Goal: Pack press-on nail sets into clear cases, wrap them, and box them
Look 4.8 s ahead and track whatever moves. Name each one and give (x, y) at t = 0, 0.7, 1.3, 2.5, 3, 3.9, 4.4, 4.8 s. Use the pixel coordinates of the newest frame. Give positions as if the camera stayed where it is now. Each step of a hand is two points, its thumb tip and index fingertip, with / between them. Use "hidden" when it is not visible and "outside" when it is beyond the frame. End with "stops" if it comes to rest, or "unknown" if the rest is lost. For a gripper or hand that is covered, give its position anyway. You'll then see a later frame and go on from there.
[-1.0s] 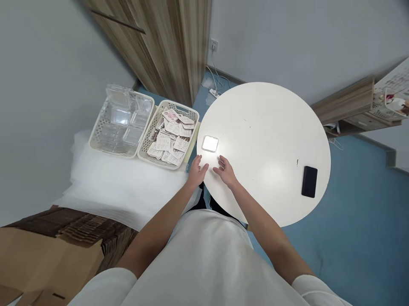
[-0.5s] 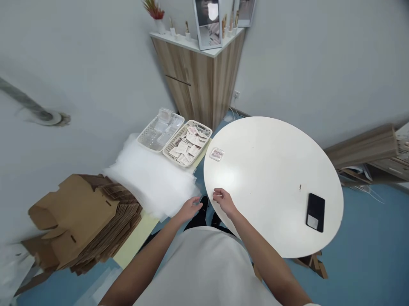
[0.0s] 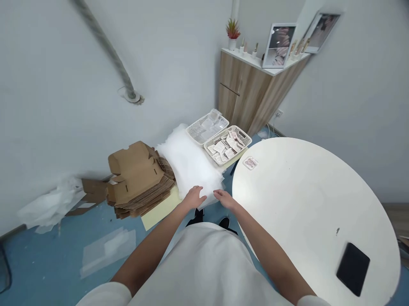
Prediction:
white foam wrapping sheet: (190, 165) (187, 161) (185, 161) (239, 186) (278, 216) stops
left hand: (206, 197)/(203, 189) (195, 188)/(194, 179) (188, 177)/(191, 180) unknown
right hand: (214, 193)/(212, 192) (198, 181)/(199, 173) (196, 176)/(204, 167) (273, 213)/(277, 212) (295, 252)/(294, 243) (297, 248)/(300, 244) (320, 247)/(328, 250) (288, 220)/(290, 214)

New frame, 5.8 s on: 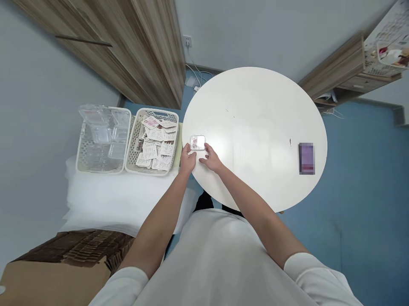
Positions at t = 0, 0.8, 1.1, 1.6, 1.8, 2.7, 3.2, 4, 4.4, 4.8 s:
clear case of press-on nails: (198, 143) (252, 175) (254, 178) (251, 180) (251, 180) (251, 180) (251, 180) (251, 183) (250, 185) (249, 198)
white foam wrapping sheet: (248, 162) (248, 162) (248, 162) (248, 162) (244, 167) (246, 170) (245, 167) (246, 170) (246, 170) (246, 179)
left hand: (194, 153)/(188, 143) (244, 184)/(245, 175) (249, 187)/(248, 179) (248, 194)/(247, 184) (247, 200)/(245, 191) (237, 193)/(242, 192) (238, 184)/(236, 190) (246, 191)/(250, 186) (245, 194)/(250, 187) (247, 205)/(250, 190)
right hand: (200, 160)/(204, 143) (262, 190)/(260, 178) (264, 193)/(260, 182) (261, 196)/(258, 189) (256, 195)/(254, 194) (266, 201)/(262, 196) (264, 188)/(264, 191) (255, 195)/(255, 189) (254, 194)/(253, 189) (255, 207)/(254, 195)

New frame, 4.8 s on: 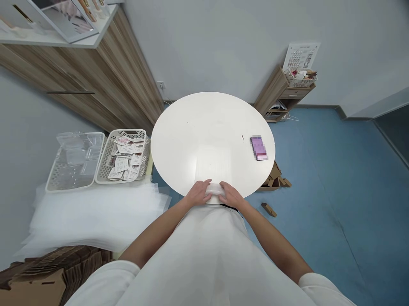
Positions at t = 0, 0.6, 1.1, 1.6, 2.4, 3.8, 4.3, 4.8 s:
clear case of press-on nails: (215, 189) (215, 183) (214, 179) (213, 179) (214, 183) (214, 172) (215, 173) hidden
white foam wrapping sheet: (214, 176) (214, 171) (213, 172) (213, 173) (213, 174) (211, 168) stops
left hand: (212, 194)/(213, 181) (210, 185)/(212, 181) (208, 177)/(207, 177) (200, 175)/(199, 171) (211, 187)/(212, 182) (211, 184)/(215, 174) (209, 187)/(216, 176) (214, 190)/(219, 176)
right hand: (220, 195)/(218, 185) (221, 186)/(217, 182) (220, 176)/(218, 173) (229, 176)/(230, 171) (217, 188)/(217, 182) (223, 174)/(225, 170) (225, 176)/(227, 177) (221, 177)/(218, 175)

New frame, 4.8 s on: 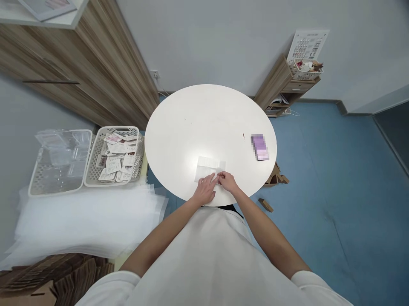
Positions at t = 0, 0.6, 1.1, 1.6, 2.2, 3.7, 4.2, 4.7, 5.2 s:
white foam wrapping sheet: (210, 171) (210, 171) (213, 167) (219, 162) (219, 164) (220, 168) (221, 167) (219, 168) (184, 162)
left hand: (214, 193)/(218, 178) (210, 191)/(202, 178) (207, 174)/(196, 171) (222, 172)/(221, 172) (221, 177)/(222, 171) (217, 173)/(212, 170) (215, 173)/(212, 171) (215, 172)/(212, 172) (178, 167)/(178, 166)
right hand: (220, 179)/(217, 177) (218, 183)/(216, 172) (224, 176)/(219, 166) (223, 174)/(219, 166) (224, 169)/(221, 165) (222, 165)/(222, 162) (235, 170)/(233, 165) (227, 169)/(227, 168) (192, 165)/(192, 163)

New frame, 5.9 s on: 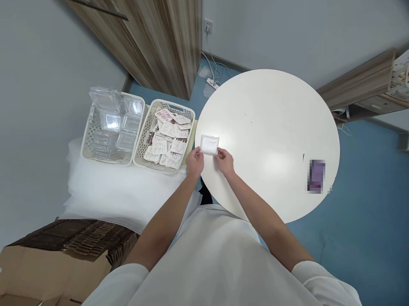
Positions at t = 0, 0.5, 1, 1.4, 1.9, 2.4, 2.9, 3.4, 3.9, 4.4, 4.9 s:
brown cardboard mailer box blank: (51, 277) (51, 277) (51, 277) (51, 277) (51, 277) (72, 266) (72, 260) (66, 264) (66, 264) (61, 266) (50, 280)
left hand: (201, 153)/(200, 147) (203, 156)/(199, 147) (208, 169)/(201, 160) (221, 203)/(218, 195) (180, 250)/(175, 238) outside outside (96, 299)/(105, 287) (95, 294)/(104, 282) outside/(86, 302) outside
right hand: (217, 156)/(217, 148) (215, 158)/(219, 147) (232, 178)/(234, 168) (244, 200)/(241, 195) (198, 228)/(194, 220) (110, 265)/(96, 256) (97, 252)/(98, 245) (76, 271)/(81, 262) (99, 301)/(101, 292) (117, 289)/(115, 276) outside/(71, 272)

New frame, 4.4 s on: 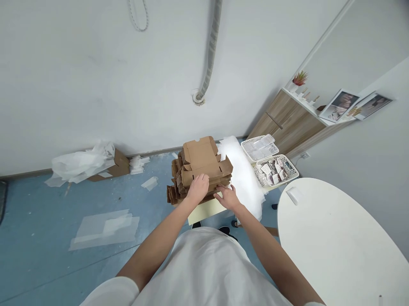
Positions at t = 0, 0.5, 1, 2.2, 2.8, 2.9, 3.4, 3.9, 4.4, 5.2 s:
brown cardboard mailer box blank: (204, 162) (207, 161) (219, 165) (315, 256) (325, 260) (323, 259) (318, 254) (318, 252) (320, 253) (310, 246)
left hand: (207, 181)/(208, 182) (209, 186)/(211, 187) (229, 193)/(221, 179) (302, 237)/(299, 232) (310, 266)/(317, 258) (306, 266)/(315, 266) (309, 258)/(317, 260) (313, 261)/(329, 251) (309, 255)/(325, 245) (301, 240)/(297, 231)
right hand: (215, 194)/(214, 189) (232, 172)/(235, 166) (256, 175)/(252, 173) unknown

